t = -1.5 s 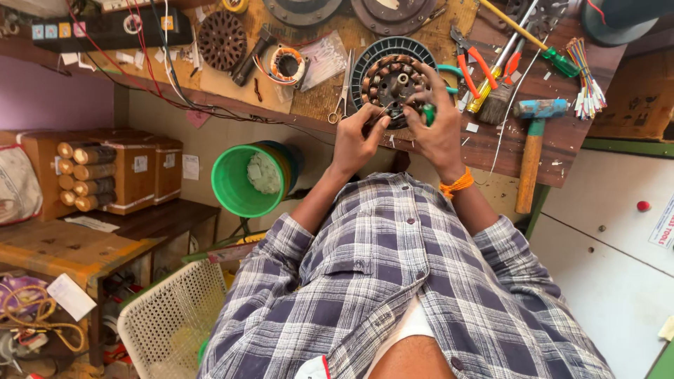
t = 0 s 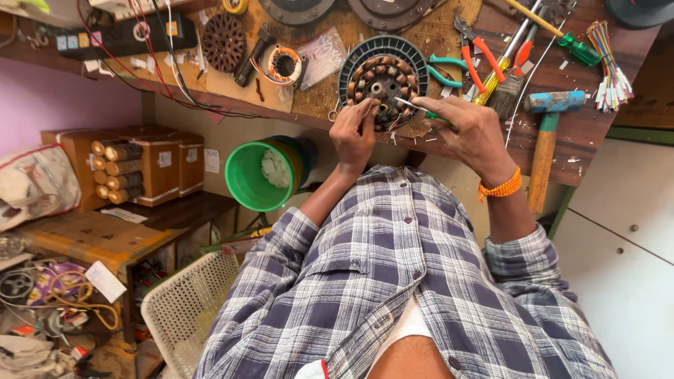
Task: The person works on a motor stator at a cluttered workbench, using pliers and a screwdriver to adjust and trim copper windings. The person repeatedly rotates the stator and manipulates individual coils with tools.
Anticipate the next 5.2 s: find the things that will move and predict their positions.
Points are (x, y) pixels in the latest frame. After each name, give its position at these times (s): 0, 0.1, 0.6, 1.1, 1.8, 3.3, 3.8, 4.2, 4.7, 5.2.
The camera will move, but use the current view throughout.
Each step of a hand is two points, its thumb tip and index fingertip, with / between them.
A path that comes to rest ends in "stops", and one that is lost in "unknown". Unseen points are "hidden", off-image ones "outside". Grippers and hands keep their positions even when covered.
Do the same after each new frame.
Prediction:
copper-wound motor stator: (383, 93) (386, 90) (388, 89) (393, 86) (393, 86) (390, 85) (388, 87) (394, 87) (395, 87) (400, 81)
small green-handled screwdriver: (423, 111) (414, 111) (416, 100) (416, 103) (415, 95) (421, 101) (409, 97) (406, 95) (414, 99) (424, 95)
left hand: (374, 105)/(373, 98) (376, 103)/(376, 97) (378, 104)/(378, 97) (377, 104)/(378, 101) (383, 107)/(380, 103) (374, 97)/(374, 95) (374, 100)/(375, 99) (359, 87)/(368, 88) (374, 97)/(378, 99) (377, 100)/(382, 102)
right hand: (429, 120)/(418, 97) (427, 121)/(412, 104) (424, 103)/(409, 97) (431, 113)/(418, 103) (430, 110)/(410, 89) (423, 105)/(420, 85) (420, 108)/(404, 93) (417, 102)/(406, 90) (425, 107)/(411, 97) (434, 105)/(414, 91)

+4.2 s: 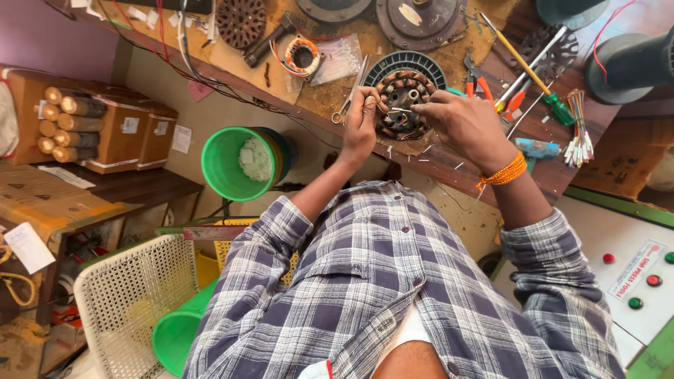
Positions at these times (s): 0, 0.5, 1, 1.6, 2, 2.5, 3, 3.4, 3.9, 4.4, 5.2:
copper-wound motor stator: (404, 103) (409, 103) (416, 102) (411, 106) (410, 112) (406, 113) (401, 94) (400, 88) (396, 95) (398, 94) (393, 100)
small green-handled screwdriver: (415, 113) (422, 118) (431, 117) (443, 115) (447, 126) (445, 119) (442, 92) (447, 81) (430, 89) (470, 135) (463, 183)
left hand: (372, 95)/(380, 98) (386, 108)/(388, 110) (388, 111)/(391, 115) (390, 77)/(394, 83) (393, 75)/(396, 80) (398, 73)/(400, 81) (381, 71)/(388, 79) (389, 95)/(383, 74) (394, 106)/(401, 89) (398, 123)/(408, 108) (387, 161)/(395, 151)
right hand: (423, 122)/(416, 108) (429, 128)/(419, 115) (437, 128)/(422, 111) (444, 116)/(440, 97) (452, 126)/(443, 116) (422, 115)/(436, 90) (419, 93)/(424, 79) (427, 83)/(429, 72) (410, 91)/(408, 79) (498, 119)/(478, 119) (477, 164)/(467, 165)

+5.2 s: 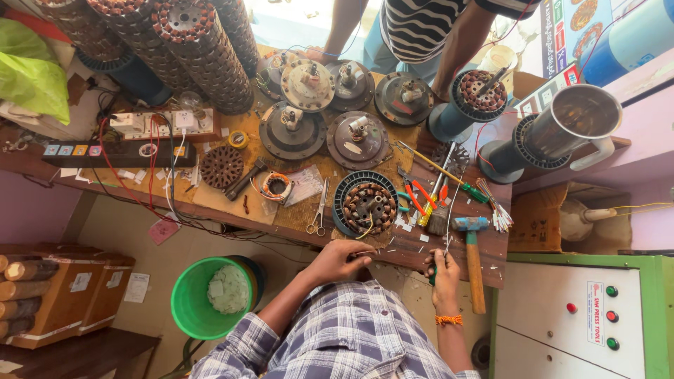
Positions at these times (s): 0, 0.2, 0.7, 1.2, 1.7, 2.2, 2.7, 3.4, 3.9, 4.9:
small green-handled screwdriver: (433, 271) (431, 281) (401, 276) (403, 275) (425, 275) (434, 251) (398, 229) (392, 227) (385, 227) (405, 237)
left hand: (369, 261)/(373, 251) (349, 243)/(354, 243) (313, 198)/(332, 206) (336, 209)/(341, 213) (344, 221)/(348, 223) (362, 247)/(359, 230) (357, 235)/(356, 236) (344, 221)/(349, 231) (347, 223)/(360, 229) (350, 202)/(361, 210)
right hand: (438, 252)/(431, 254) (434, 259)/(426, 260) (399, 275)/(397, 270) (402, 278)/(400, 271) (423, 278)/(423, 267) (438, 247)/(433, 243) (399, 233)/(396, 223) (398, 233)/(391, 221) (394, 236)/(383, 225) (398, 237)/(396, 228)

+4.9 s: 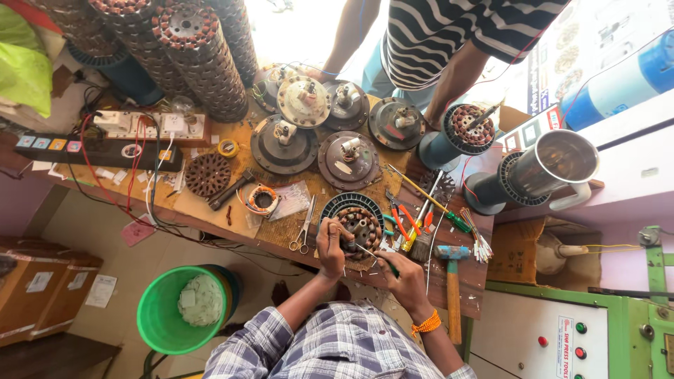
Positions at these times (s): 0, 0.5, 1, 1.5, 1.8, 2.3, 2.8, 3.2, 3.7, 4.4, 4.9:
small green-handled screwdriver: (385, 263) (371, 247) (364, 243) (359, 248) (428, 257) (365, 271) (384, 264) (376, 259) (377, 256) (384, 264) (396, 272)
left hand: (334, 224)/(344, 232) (339, 223)/(348, 230) (341, 223)/(349, 229) (304, 204)/(314, 216) (319, 227)/(328, 239) (353, 247)/(356, 258) (349, 239)/(372, 233) (353, 241)/(370, 229) (359, 245)/(375, 231) (380, 250)/(391, 232) (374, 266)/(368, 234)
right hand: (379, 262)/(378, 253) (371, 253)/(367, 239) (370, 255)/(364, 240) (371, 258)/(361, 244) (423, 264)/(413, 266) (350, 272)/(351, 266) (373, 259)/(369, 260) (358, 259)/(357, 254) (363, 254)/(359, 251) (371, 260)/(364, 259) (380, 274)/(378, 267)

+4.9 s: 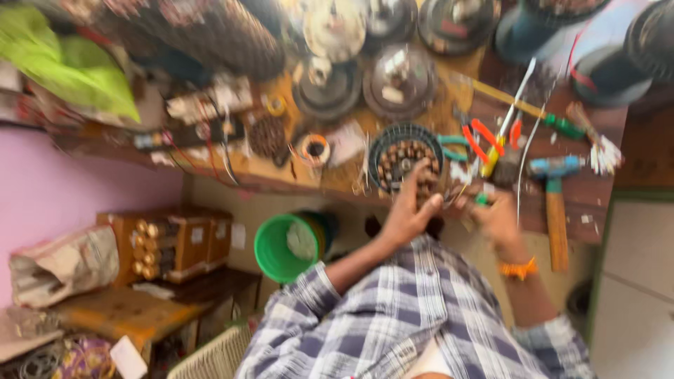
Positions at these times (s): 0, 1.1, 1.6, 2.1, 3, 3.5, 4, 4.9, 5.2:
small green-handled screwdriver: (479, 198) hidden hidden hidden (524, 79) (505, 127) (455, 98) stops
left hand: (439, 198)/(430, 162) outside unknown

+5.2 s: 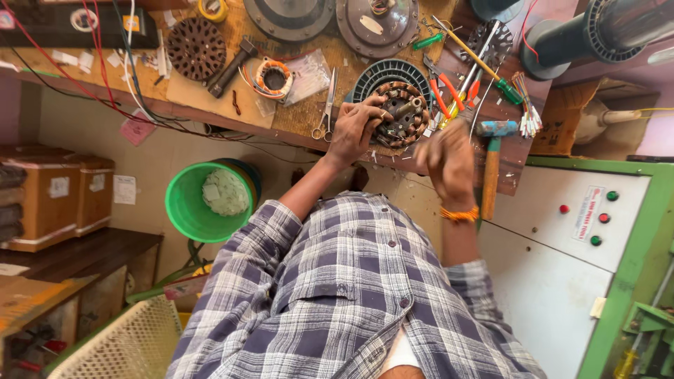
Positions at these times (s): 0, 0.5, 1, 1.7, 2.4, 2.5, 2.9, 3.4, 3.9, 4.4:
copper-wound motor stator: (398, 114) (395, 115) (390, 111) (382, 110) (384, 109) (386, 109) (386, 109) (386, 109) (388, 106) (393, 100)
left hand: (380, 118)/(385, 114) (380, 129)/(381, 126) (351, 93)/(366, 97) (368, 148)/(384, 139) (319, 106)/(330, 113) (319, 108)/(328, 114) (252, 194)/(222, 176) (584, 55)/(585, 18) (376, 147)/(382, 123) (390, 135)/(387, 127)
right hand: (449, 148)/(440, 147) (456, 139)/(449, 125) (413, 74)/(405, 59) (414, 72)/(401, 72) (422, 83)/(412, 77) (429, 87)/(418, 81) (463, 167)/(457, 161) (472, 198)/(468, 193) (449, 159)/(443, 155) (409, 140)/(409, 129)

